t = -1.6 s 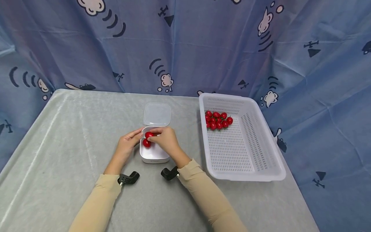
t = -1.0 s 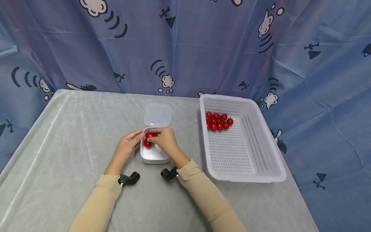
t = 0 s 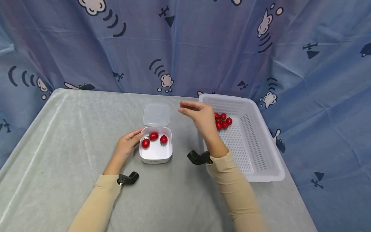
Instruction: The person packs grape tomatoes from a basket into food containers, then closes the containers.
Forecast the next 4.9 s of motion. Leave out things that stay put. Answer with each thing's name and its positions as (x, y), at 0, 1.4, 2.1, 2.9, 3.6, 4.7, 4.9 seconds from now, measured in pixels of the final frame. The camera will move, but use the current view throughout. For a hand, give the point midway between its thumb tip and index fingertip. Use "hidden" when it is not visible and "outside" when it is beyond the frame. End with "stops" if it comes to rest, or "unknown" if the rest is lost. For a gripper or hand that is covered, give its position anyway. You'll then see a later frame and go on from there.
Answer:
red grape tomato: (228, 121) (228, 121) (228, 121) (229, 122) (228, 103) (191, 110) (183, 115)
right hand: (186, 106) (235, 110) (239, 114) (235, 118) (236, 98) (198, 107) (190, 112)

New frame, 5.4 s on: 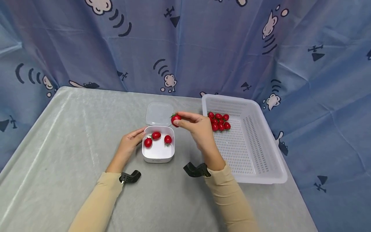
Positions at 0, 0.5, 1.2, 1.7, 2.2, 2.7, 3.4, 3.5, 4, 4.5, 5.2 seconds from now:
red grape tomato: (176, 120) (163, 130) (155, 140) (155, 141) (155, 141) (158, 145) stops
right hand: (182, 117) (169, 127) (159, 139) (159, 140) (159, 141) (176, 123) (234, 98) (238, 99) (242, 105) (239, 111) (233, 114)

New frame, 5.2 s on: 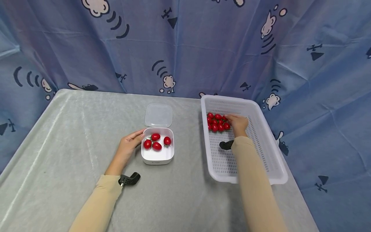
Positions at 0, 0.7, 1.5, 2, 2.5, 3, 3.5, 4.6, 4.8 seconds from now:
red grape tomato: (225, 119) (228, 115) (219, 100) (208, 102) (192, 109) (175, 118) (164, 124) (150, 135) (150, 135)
right hand: (233, 115) (233, 112) (227, 97) (216, 99) (200, 106) (183, 116) (172, 122) (155, 134) (155, 134)

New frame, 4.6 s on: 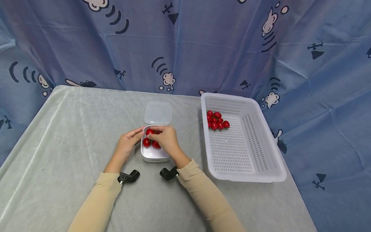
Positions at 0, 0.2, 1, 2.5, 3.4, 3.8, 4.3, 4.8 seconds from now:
red grape tomato: (226, 124) (226, 124) (226, 124) (226, 124) (226, 124) (227, 125) (229, 116) (221, 109)
right hand: (155, 132) (155, 132) (180, 114) (237, 109) (234, 120) (232, 121) (236, 113) (228, 107)

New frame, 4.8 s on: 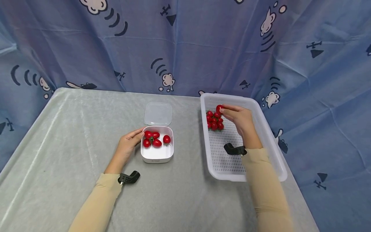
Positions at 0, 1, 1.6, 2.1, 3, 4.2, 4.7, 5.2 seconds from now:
red grape tomato: (219, 109) (176, 118) (165, 116) (159, 130) (159, 138) (159, 142) stops
right hand: (227, 107) (184, 115) (172, 114) (165, 128) (164, 132) (218, 103) (231, 107) (231, 117)

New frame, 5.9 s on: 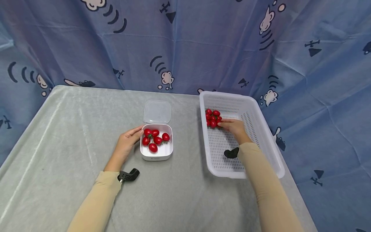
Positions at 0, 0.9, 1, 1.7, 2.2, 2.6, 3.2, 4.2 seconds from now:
red grape tomato: (220, 123) (206, 105) (200, 105) (163, 114) (160, 127) (159, 131) (158, 133) (160, 134)
right hand: (226, 121) (214, 103) (207, 102) (171, 112) (167, 125) (165, 130) (165, 129) (215, 104)

